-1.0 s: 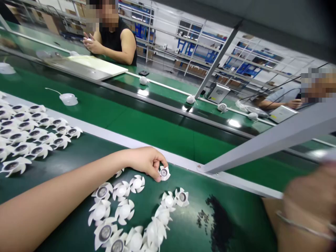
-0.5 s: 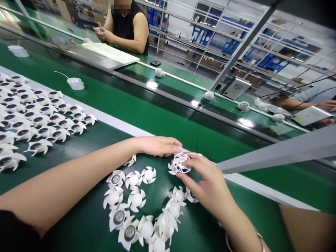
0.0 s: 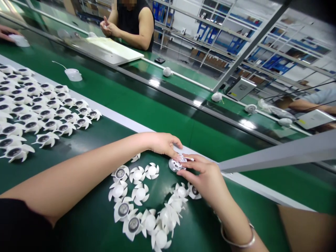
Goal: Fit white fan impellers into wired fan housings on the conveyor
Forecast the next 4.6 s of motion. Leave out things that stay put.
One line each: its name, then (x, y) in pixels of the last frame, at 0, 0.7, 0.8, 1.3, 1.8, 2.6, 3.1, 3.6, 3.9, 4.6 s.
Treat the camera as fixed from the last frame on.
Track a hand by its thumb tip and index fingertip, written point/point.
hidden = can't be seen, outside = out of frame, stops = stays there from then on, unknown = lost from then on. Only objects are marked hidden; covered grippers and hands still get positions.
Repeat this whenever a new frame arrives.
white wired fan housing: (177, 162) (226, 144) stops
white fan impeller: (152, 171) (159, 169) (162, 169) (178, 163) (182, 166) (187, 171) (185, 169) (188, 171) stops
left hand: (181, 162)/(182, 150) (153, 177)/(158, 166) (160, 177)/(164, 167) (175, 161)/(183, 166) (170, 170)/(172, 176) (185, 176)/(192, 166) (183, 175)/(191, 165) (186, 177)/(190, 168) (186, 176)/(187, 174) (186, 176)/(188, 174)
right hand: (179, 171)/(178, 166) (228, 192)/(225, 196) (231, 204)/(234, 215) (226, 205)/(226, 214) (223, 205)/(220, 210) (193, 174)/(191, 175) (191, 175)/(190, 176) (233, 171)/(232, 173) (237, 166)/(235, 172) (235, 167)/(233, 171)

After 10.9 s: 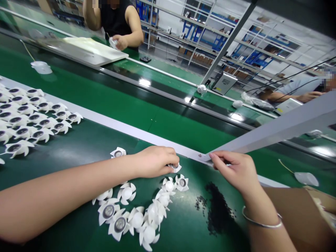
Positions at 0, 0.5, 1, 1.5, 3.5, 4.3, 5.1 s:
white wired fan housing: (307, 179) (307, 179) (307, 179) (307, 179) (257, 163) (176, 162) (174, 161)
left hand: (174, 171)/(176, 169) (174, 171)/(176, 169) (174, 171)/(176, 169) (174, 171)/(176, 169) (175, 171)/(176, 168) (179, 159)/(179, 141) (177, 158)/(177, 150)
right hand: (212, 156)/(210, 158) (212, 156)/(209, 158) (212, 156)/(210, 159) (211, 156)/(209, 158) (241, 167)/(248, 159) (177, 171)/(175, 169) (175, 170)/(173, 167)

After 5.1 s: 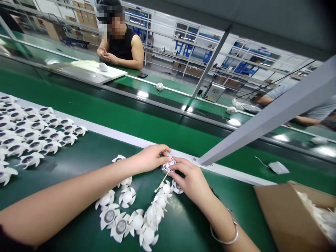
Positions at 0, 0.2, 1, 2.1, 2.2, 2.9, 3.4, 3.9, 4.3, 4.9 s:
white wired fan housing: (169, 165) (169, 174) (100, 109) stops
white fan impeller: (119, 160) (125, 162) (151, 171) (159, 172) (159, 172) (159, 172) (160, 171) (156, 170) (157, 170) (158, 168)
white wired fan housing: (279, 168) (279, 168) (279, 168) (279, 168) (279, 168) (279, 168) (279, 168) (279, 168) (279, 168) (190, 143)
left hand: (172, 162)/(172, 155) (174, 167)/(174, 153) (150, 171)/(154, 171) (151, 180)/(161, 170) (152, 180)/(161, 170) (152, 180)/(161, 170) (158, 178)/(163, 170) (157, 179)/(156, 171) (155, 178)/(161, 171) (159, 177)/(163, 167)
right hand: (171, 173)/(169, 170) (174, 177)/(170, 174) (213, 195)/(216, 204) (211, 199)/(208, 204) (211, 197)/(208, 204) (214, 201)/(204, 204) (188, 179)/(187, 183) (163, 172)/(163, 172) (166, 179)/(162, 181) (190, 145)/(190, 142)

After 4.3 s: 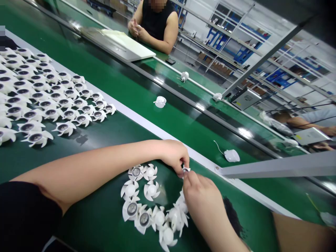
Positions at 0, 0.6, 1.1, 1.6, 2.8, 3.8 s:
white wired fan housing: (232, 155) (219, 150) (208, 167) (197, 170) (161, 112) (161, 112)
white fan impeller: (150, 172) (150, 172) (150, 172) (150, 172) (181, 170) (189, 168)
left hand: (182, 178)/(186, 171) (186, 178)/(188, 167) (200, 156)/(193, 156) (194, 166)/(192, 160) (178, 171)/(186, 173) (187, 178)/(201, 162)
right hand: (192, 182)/(185, 181) (217, 151)/(216, 148) (200, 175)/(200, 169) (193, 175)/(190, 170) (225, 209)/(219, 213) (196, 174)/(195, 176)

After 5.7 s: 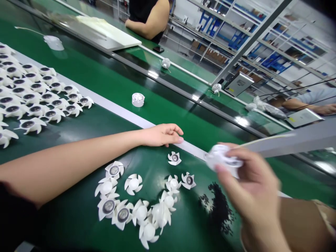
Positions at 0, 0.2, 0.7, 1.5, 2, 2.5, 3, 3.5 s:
white wired fan housing: hidden (179, 157) (174, 156) (207, 126) stops
white fan impeller: (133, 184) (133, 184) (133, 184) (153, 179) (166, 167) (172, 159) stops
left hand: (184, 143)/(183, 137) (182, 142)/(182, 137) (177, 152)/(175, 146) (149, 184)/(161, 174) (162, 170)/(167, 169) (170, 162)/(175, 161) (170, 172)/(178, 165) (169, 173)/(184, 156)

